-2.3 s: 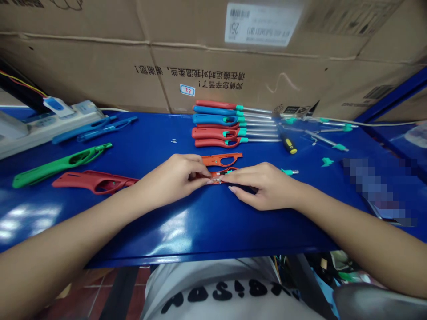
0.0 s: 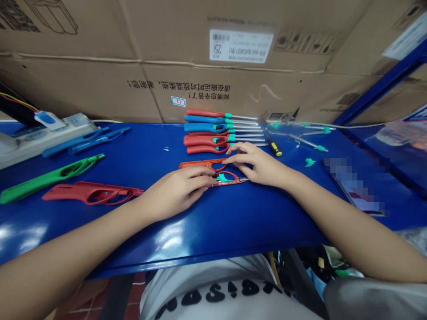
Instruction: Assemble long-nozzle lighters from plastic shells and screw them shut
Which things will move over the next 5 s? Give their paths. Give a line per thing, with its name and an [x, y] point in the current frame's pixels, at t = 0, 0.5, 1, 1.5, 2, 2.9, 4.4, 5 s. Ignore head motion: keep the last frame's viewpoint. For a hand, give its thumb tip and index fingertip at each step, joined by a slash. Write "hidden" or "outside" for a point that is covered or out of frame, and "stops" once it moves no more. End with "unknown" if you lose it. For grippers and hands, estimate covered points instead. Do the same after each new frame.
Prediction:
orange plastic shell cover: [208, 165] [217, 159] [216, 173] [216, 179] [216, 180] [216, 175] stops
left hand: [208, 187]/[219, 186] [198, 170]/[209, 158] [205, 185]/[209, 172] [205, 190]/[210, 178] [205, 188]/[211, 179] [208, 182]/[210, 173] [209, 182]/[213, 171] [212, 186]/[216, 176]
right hand: [236, 164]/[225, 168] [234, 162]/[236, 162] [232, 174]/[226, 166] [229, 186]/[222, 173] [230, 187]/[223, 175] [229, 178]/[225, 171] [230, 176]/[222, 171] [223, 180]/[220, 175]

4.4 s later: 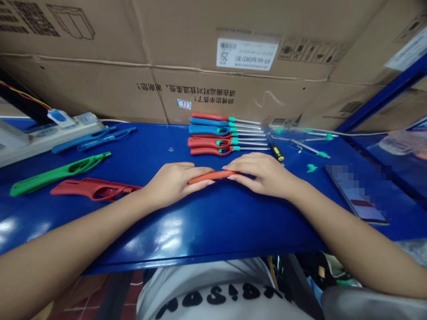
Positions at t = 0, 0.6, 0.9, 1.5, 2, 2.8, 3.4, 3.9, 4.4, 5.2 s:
orange long-nozzle lighter body: [219, 176] [217, 179] [213, 168] [218, 174] [215, 181] [215, 180] [219, 179] [222, 180] [226, 181] [223, 188]
orange plastic shell cover: [218, 175] [217, 178] [211, 168] [217, 173] [213, 181] [212, 180] [215, 179] [219, 180] [223, 181] [221, 188]
black and yellow screwdriver: [276, 152] [276, 152] [276, 152] [276, 152] [276, 152] [276, 152] [274, 149] [283, 137] [273, 124] [179, 150]
left hand: [212, 183]/[215, 172] [214, 187]/[218, 177] [207, 177]/[211, 168] [210, 183]/[215, 173] [210, 187]/[214, 184] [207, 186]/[210, 174] [197, 186]/[202, 176] [201, 187]/[210, 176] [203, 188]/[213, 177] [211, 194]/[215, 186]
right hand: [232, 178]/[224, 173] [225, 182]/[222, 176] [249, 165]/[247, 153] [235, 175]/[233, 172] [227, 182]/[228, 180] [233, 180]/[233, 177] [275, 150]/[283, 148] [279, 141]/[280, 133] [274, 126]/[266, 118] [187, 159]/[180, 149]

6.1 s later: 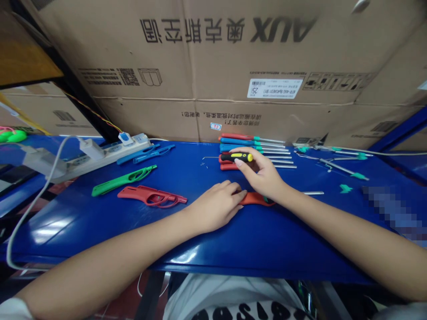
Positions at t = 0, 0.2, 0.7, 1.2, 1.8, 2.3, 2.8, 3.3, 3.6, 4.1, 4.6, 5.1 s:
orange long-nozzle lighter body: [258, 198] [260, 198] [266, 197] [266, 196] [257, 196] [260, 197] [258, 198] [260, 200] stops
orange plastic shell cover: [255, 198] [257, 198] [263, 197] [264, 196] [255, 196] [258, 197] [256, 197] [257, 200] [258, 200] stops
black and yellow screwdriver: [236, 156] [259, 152] [291, 155] [288, 158] [280, 173] [285, 158] [275, 165] [274, 171] [276, 171] [270, 168] [269, 175] [268, 175]
left hand: [244, 206]/[247, 198] [246, 206]/[251, 195] [251, 196]/[251, 183] [249, 194]/[248, 195] [257, 216]/[255, 219] [246, 212]/[246, 187] [244, 207]/[250, 195] [251, 211]/[249, 203] stops
right hand: [235, 161]/[231, 154] [263, 145]/[257, 147] [297, 140]/[284, 153] [291, 142]/[283, 156] [264, 184]/[271, 153] [270, 172]/[285, 135] [260, 181]/[271, 145] [260, 189]/[270, 153] [263, 188]/[271, 152] [259, 189]/[263, 146] [256, 195]/[261, 158] [256, 191]/[258, 156]

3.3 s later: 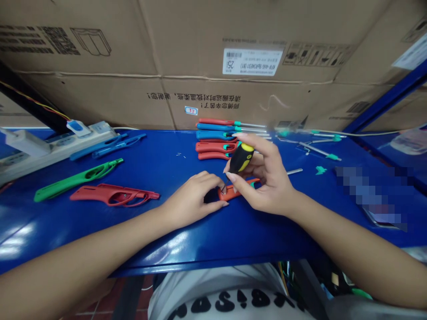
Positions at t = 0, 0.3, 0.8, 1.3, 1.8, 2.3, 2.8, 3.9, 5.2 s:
black and yellow screwdriver: [240, 159] [243, 158] [237, 156] [234, 164] [234, 164] [229, 151] [236, 158] [229, 158] [231, 155]
right hand: [232, 180]/[238, 138] [235, 178]/[240, 135] [231, 180]/[232, 130] [227, 187]/[227, 143] [227, 182]/[225, 142] [228, 154]/[212, 138] [225, 156]/[220, 130] [233, 157]/[206, 140] [233, 156]/[212, 136]

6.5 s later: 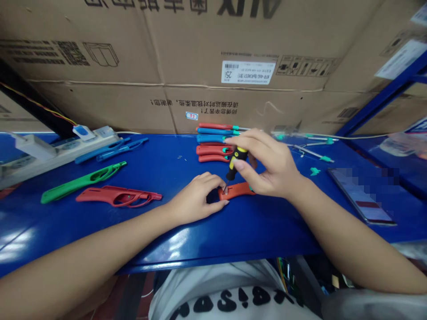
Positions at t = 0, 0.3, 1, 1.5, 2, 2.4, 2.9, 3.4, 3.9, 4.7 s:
orange long-nozzle lighter body: [240, 189] [241, 190] [242, 189] [241, 189] [240, 190] [241, 190] [240, 190] [235, 192] [226, 189] [219, 145]
orange plastic shell cover: [239, 189] [239, 190] [240, 189] [239, 189] [238, 190] [238, 190] [238, 190] [234, 192] [223, 189] [217, 144]
black and yellow screwdriver: [236, 162] [236, 164] [236, 160] [230, 161] [229, 162] [231, 166] [229, 164] [228, 170] [298, 120] [281, 148]
left hand: [227, 202]/[226, 195] [227, 202]/[226, 195] [227, 202]/[226, 195] [227, 202]/[227, 194] [227, 201]/[226, 197] [227, 201]/[227, 196] [227, 200]/[227, 195] [227, 200]/[228, 193] [206, 198]/[214, 183] [212, 147]/[213, 143]
right hand: [234, 164]/[223, 146] [228, 169]/[222, 148] [231, 158]/[226, 149] [235, 157]/[214, 146] [228, 164]/[211, 147] [231, 164]/[216, 156] [228, 167]/[215, 157] [222, 179]/[217, 171] [285, 115]/[289, 117] [277, 154]/[273, 152]

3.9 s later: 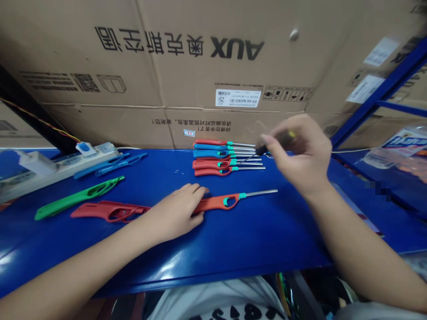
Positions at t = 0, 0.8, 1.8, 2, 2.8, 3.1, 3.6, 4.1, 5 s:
orange long-nozzle lighter body: [220, 203] [214, 160] [218, 161] [217, 161] [217, 161] [217, 161] [219, 163] [221, 162] [222, 163]
orange plastic shell cover: [218, 203] [212, 160] [216, 161] [216, 161] [216, 161] [216, 161] [217, 163] [220, 162] [221, 163]
black and yellow screwdriver: [277, 141] [272, 162] [270, 166] [270, 166] [270, 166] [269, 165] [268, 166] stops
left hand: [201, 213]/[209, 197] [207, 162]/[209, 158] [212, 163]/[214, 160] [210, 163]/[214, 159] [211, 163]/[213, 160] [210, 162]/[212, 160] [215, 166]/[213, 160] [216, 178]/[218, 162] [214, 179]/[220, 158]
right hand: [266, 137]/[270, 139] [269, 168]/[265, 166] [265, 171]/[263, 167] [265, 170]/[263, 166] [265, 169]/[262, 162] [264, 170]/[260, 162] [263, 170]/[260, 163] [261, 173]/[260, 165] [260, 174]/[258, 168]

